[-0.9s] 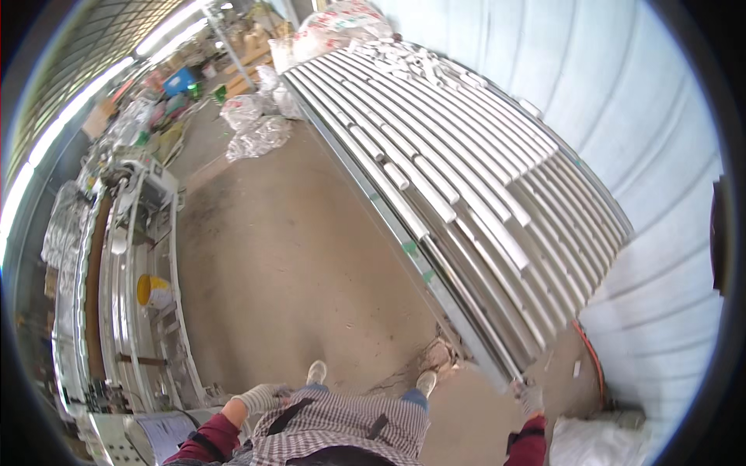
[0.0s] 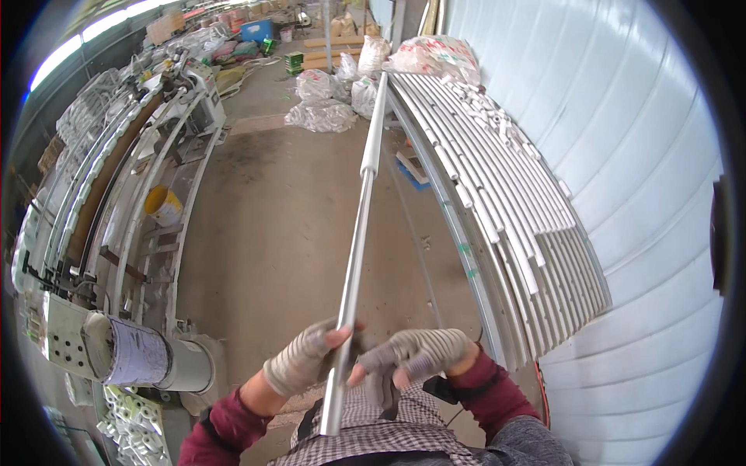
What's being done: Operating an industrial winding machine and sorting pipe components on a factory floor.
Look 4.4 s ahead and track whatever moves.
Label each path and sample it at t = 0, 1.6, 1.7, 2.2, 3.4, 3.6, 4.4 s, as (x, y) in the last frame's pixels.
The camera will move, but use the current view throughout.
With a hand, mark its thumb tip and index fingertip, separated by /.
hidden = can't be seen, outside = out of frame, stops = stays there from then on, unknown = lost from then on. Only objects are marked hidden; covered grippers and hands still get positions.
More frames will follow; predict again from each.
long steel rod: (360, 233) (235, 314) (139, 363) (99, 427) hidden hidden hidden
row of white paper tube cores: (375, 128) (149, 276) (108, 305) (76, 389) hidden hidden (22, 284)
left hand: (344, 328)/(363, 328) outside outside unknown
right hand: (404, 382)/(359, 378) (112, 264)/(97, 266) (67, 272)/(59, 290) (59, 402)/(64, 409) unknown

